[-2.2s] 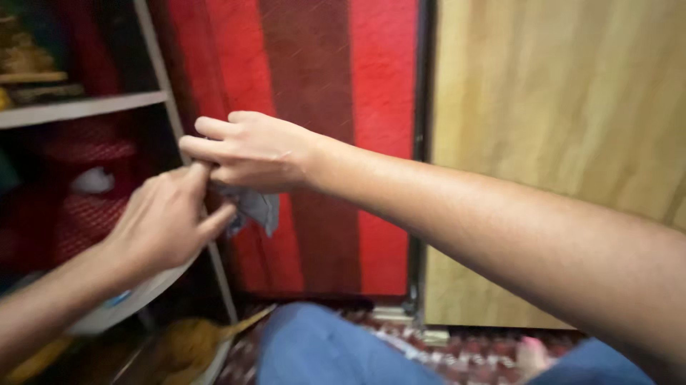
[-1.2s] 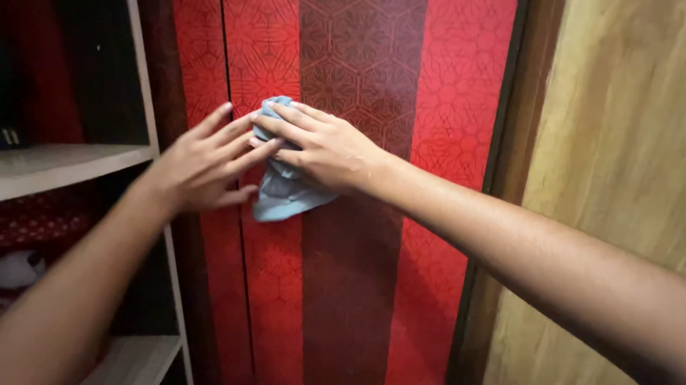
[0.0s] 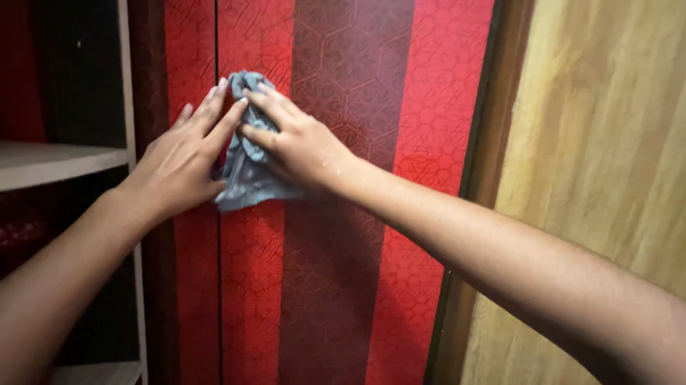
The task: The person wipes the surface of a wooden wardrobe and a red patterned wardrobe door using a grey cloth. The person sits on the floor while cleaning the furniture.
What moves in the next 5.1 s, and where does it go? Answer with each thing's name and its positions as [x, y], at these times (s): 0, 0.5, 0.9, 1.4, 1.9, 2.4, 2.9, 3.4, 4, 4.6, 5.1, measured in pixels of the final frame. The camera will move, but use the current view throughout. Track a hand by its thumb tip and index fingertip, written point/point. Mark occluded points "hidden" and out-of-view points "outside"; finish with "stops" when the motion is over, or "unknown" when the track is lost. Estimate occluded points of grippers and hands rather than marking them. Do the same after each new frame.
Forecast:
grey cloth: [253, 152] [262, 164] [277, 183] [276, 222] [285, 224] [279, 217] [251, 129] [242, 73] outside [287, 88] [304, 26]
left hand: [230, 183]/[242, 95] [249, 207]/[263, 102] [257, 203]/[272, 102] [250, 212]/[285, 120] [264, 204]/[297, 132] [256, 203]/[284, 126] [233, 135]/[232, 29] [236, 139]/[221, 39] [239, 147]/[232, 61] [241, 157]/[250, 76] [267, 173]/[249, 71]
right hand: [265, 157]/[242, 131] [264, 160]/[250, 141] [277, 169]/[257, 153] [268, 213]/[258, 204] [277, 209]/[260, 200] [270, 207]/[263, 201] [245, 95]/[235, 85] [244, 49]/[220, 28] outside [300, 68]/[278, 57] [324, 21]/outside

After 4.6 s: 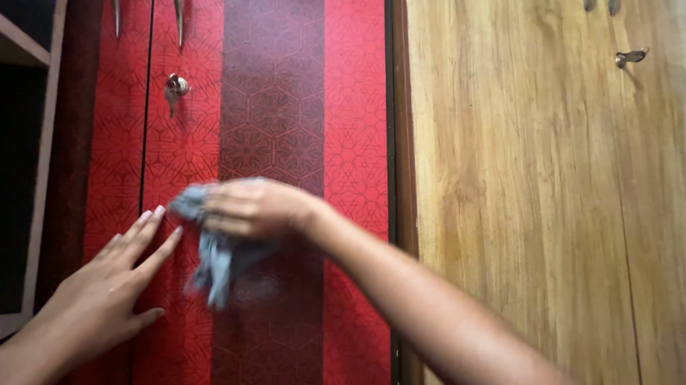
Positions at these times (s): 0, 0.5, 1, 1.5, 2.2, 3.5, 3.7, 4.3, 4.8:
grey cloth: [217, 237] [233, 184] [223, 231] [263, 273] [265, 225] [234, 284] [347, 150] [240, 260] [256, 288]
left hand: [162, 312]/[178, 228] [192, 328]/[177, 224] [181, 338]/[180, 236] [184, 338]/[182, 239] [185, 347]/[189, 241] [188, 344]/[192, 237] [187, 346]/[193, 239] [188, 343]/[190, 237] [182, 345]/[192, 239]
right hand: [230, 219]/[208, 212] [252, 179]/[232, 157] [236, 246]/[212, 232] [292, 264]/[275, 264] [274, 254]/[258, 241] [264, 276]/[253, 269] [321, 185]/[325, 166] [274, 265]/[257, 259] [274, 284]/[254, 279]

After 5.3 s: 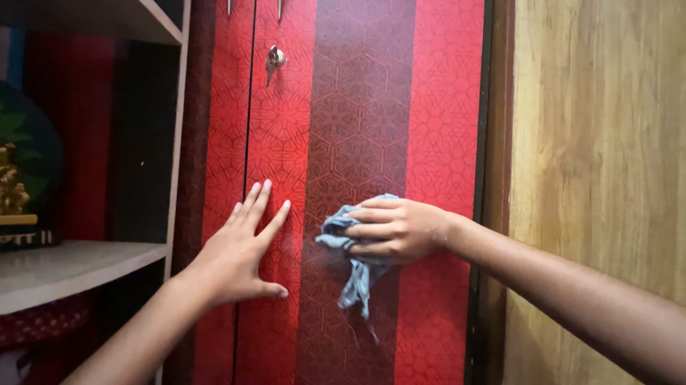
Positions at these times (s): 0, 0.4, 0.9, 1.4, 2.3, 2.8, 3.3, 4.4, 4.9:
grey cloth: [354, 244] [328, 289] [312, 281] [310, 244] [309, 250] [311, 247] [310, 247] [323, 205] [324, 219]
left hand: [284, 297]/[290, 197] [283, 299]/[291, 198] [279, 301]/[291, 198] [290, 301]/[296, 203] [284, 311]/[307, 212] [288, 312]/[308, 210] [287, 312]/[308, 212] [312, 270]/[290, 179] [317, 263]/[297, 170]
right hand: [370, 255]/[350, 247] [340, 294]/[322, 284] [330, 291]/[309, 282] [325, 259]/[308, 236] [321, 275]/[308, 242] [323, 273]/[309, 241] [323, 273]/[309, 241] [333, 214]/[319, 199] [332, 233]/[315, 218]

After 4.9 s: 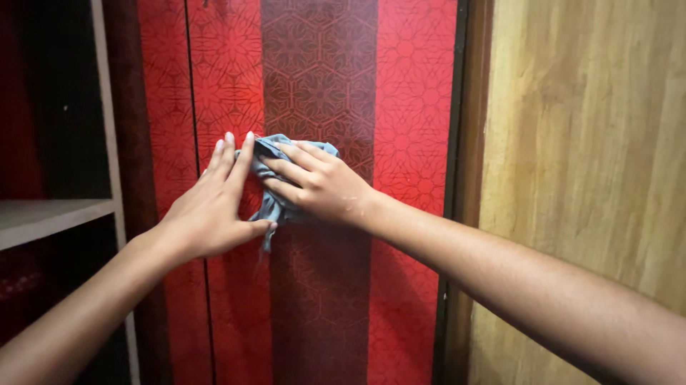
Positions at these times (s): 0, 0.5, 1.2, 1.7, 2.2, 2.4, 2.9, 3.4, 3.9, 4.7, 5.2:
grey cloth: [279, 180] [283, 192] [346, 112] [343, 142] [324, 134] [351, 87] outside outside outside outside outside
left hand: [274, 225]/[247, 130] [268, 233]/[244, 135] [260, 235]/[237, 139] [256, 240]/[243, 139] [247, 239]/[243, 152] [258, 229]/[248, 143] [286, 97]/[259, 32] [297, 13]/outside outside outside [167, 8]/outside
right hand: [288, 194]/[270, 179] [300, 189]/[282, 183] [347, 143]/[339, 125] [359, 179]/[345, 135] [343, 148]/[329, 99] [366, 107]/[358, 51] outside outside outside outside outside

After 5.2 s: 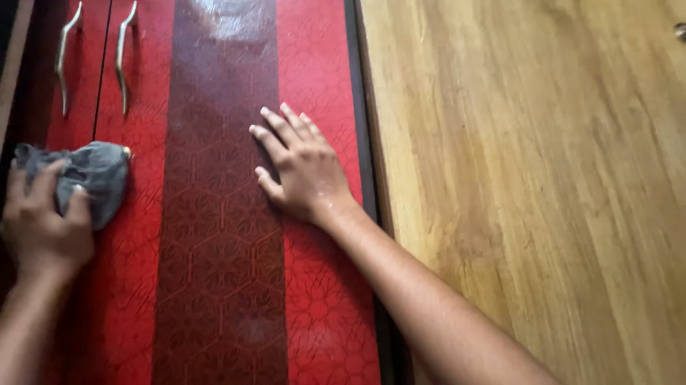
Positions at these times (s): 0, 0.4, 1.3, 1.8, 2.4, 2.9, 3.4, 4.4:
grey cloth: [84, 180] [124, 202] [232, 171] [234, 168] [315, 98] [297, 88] [290, 95] [304, 110]
left hand: [77, 190]/[67, 178] [147, 220]/[122, 222] [249, 184]/[258, 158] [243, 172]/[247, 150] [302, 92]/[268, 56] [312, 98]/[276, 67] [294, 116]/[281, 73] [306, 138]/[297, 103]
right hand: [259, 171]/[259, 125] [257, 174]/[257, 129] [267, 184]/[261, 134] [274, 191]/[265, 117] [276, 157]/[282, 108] [310, 104]/[315, 68] [302, 105]/[314, 78] [306, 117]/[312, 104]

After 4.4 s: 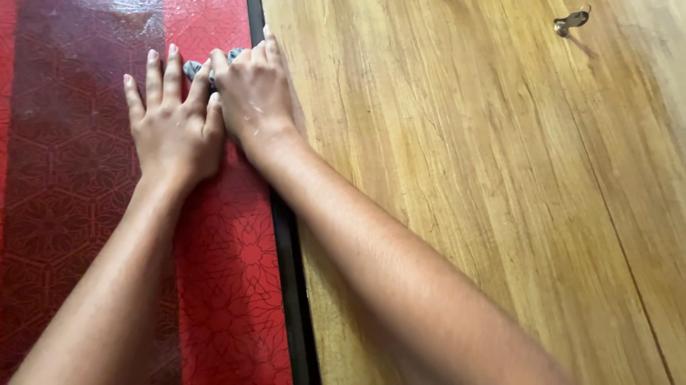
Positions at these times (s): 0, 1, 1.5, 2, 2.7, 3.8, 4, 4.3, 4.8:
grey cloth: [217, 68] [222, 104] [237, 127] [253, 164] [259, 237] outside outside outside outside
left hand: [217, 100]/[205, 60] [217, 138]/[212, 94] [221, 162]/[217, 121] [235, 203]/[233, 158] [252, 280]/[237, 227] outside/[263, 374] outside/[266, 382] outside outside
right hand: [220, 76]/[226, 61] [227, 124]/[232, 86] [237, 146]/[241, 106] [252, 189]/[256, 153] [249, 265]/[251, 224] outside outside outside outside

